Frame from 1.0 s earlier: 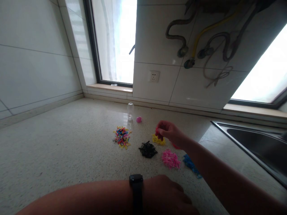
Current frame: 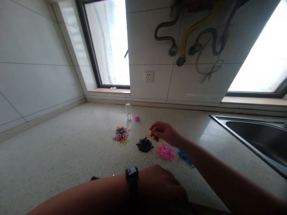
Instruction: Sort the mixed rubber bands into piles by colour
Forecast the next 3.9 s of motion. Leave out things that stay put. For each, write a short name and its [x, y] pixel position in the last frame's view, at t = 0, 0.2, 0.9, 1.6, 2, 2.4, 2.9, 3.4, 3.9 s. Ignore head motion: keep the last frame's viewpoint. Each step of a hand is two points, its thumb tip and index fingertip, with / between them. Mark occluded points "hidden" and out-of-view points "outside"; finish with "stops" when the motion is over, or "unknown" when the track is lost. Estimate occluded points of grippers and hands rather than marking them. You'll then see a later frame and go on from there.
pink rubber band: hidden hidden [126, 126] [161, 122] [174, 126] [173, 128] [177, 128] [175, 130] [168, 144]
right hand: [152, 132]/[150, 130] [134, 128]/[133, 129] [125, 127]/[126, 129] [162, 122]/[160, 125] [176, 128]/[174, 130] [176, 131]/[175, 132] [179, 131]/[178, 131] [178, 130]/[177, 134] [170, 144]/[171, 145]

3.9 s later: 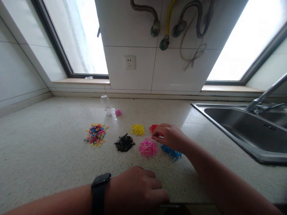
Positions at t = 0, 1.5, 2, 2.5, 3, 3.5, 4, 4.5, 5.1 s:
left hand: [163, 210]/[167, 204] [162, 211]/[165, 203] [160, 211]/[167, 204] [161, 211]/[166, 204] [162, 210]/[167, 204] [164, 210]/[166, 202] [137, 154]/[144, 151] [99, 123]/[101, 122] [99, 122]/[101, 120]
right hand: [153, 138]/[154, 139] [156, 141]/[147, 140] [163, 126]/[157, 128] [157, 139]/[151, 141] [158, 138]/[150, 140] [163, 125]/[157, 126] [167, 119]/[163, 119] stops

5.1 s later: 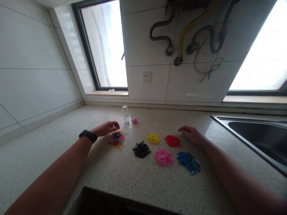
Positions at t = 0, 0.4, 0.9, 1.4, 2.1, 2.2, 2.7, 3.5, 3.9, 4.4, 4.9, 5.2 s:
pinkish-red rubber band: [117, 130] [136, 123] [169, 127] [168, 133] [173, 138] [173, 138] [175, 139] [172, 134] [175, 139] [174, 141] [170, 139] [171, 141]
left hand: [119, 129]/[121, 127] [135, 124]/[137, 122] [167, 127]/[165, 127] [166, 131]/[166, 135] [172, 137]/[171, 142] [172, 137]/[171, 141] [174, 140]/[173, 140] [174, 136]/[176, 142] [174, 140]/[173, 141] [176, 143]/[172, 141] [168, 136]/[166, 140] [171, 134]/[167, 143]

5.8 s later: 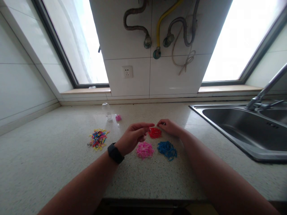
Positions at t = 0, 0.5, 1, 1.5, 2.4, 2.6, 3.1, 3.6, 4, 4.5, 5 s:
left hand: [150, 129]/[153, 126] [149, 126]/[151, 127] [149, 127]/[153, 126] [152, 127]/[152, 127] [151, 127]/[149, 131] [167, 150]/[162, 152] [161, 199]/[162, 196] [158, 202]/[162, 197] [158, 202]/[162, 197] [156, 203]/[164, 197] [155, 203]/[164, 198]
right hand: [160, 126]/[157, 127] [160, 125]/[157, 127] [160, 125]/[157, 127] [159, 125]/[157, 127] [159, 126]/[157, 127] [159, 125]/[157, 127] [160, 126]/[157, 127] [160, 125]/[158, 127] [159, 125]/[158, 126] [160, 124]/[158, 125] [150, 118]/[150, 118]

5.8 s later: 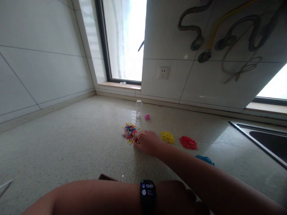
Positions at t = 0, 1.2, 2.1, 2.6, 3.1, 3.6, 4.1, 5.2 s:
yellow rubber band: [134, 141] [190, 125] [204, 131] [203, 130] [201, 131] [200, 132] [199, 132] [174, 134]
right hand: [136, 143]/[137, 143] [191, 127]/[189, 128] [207, 131]/[204, 134] [207, 130]/[204, 134] [205, 130]/[202, 135] [203, 131]/[200, 135] [202, 132]/[200, 134] [175, 132]/[174, 134]

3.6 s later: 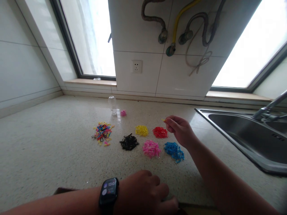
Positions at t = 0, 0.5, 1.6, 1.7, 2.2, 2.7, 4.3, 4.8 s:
yellow rubber band: [165, 121] [164, 121] [145, 126] [141, 126] hidden hidden hidden hidden
right hand: [167, 119]/[165, 123] [166, 120]/[165, 122] [145, 124]/[146, 126] [141, 125]/[142, 125] [142, 123]/[143, 125] [168, 120]/[166, 124] stops

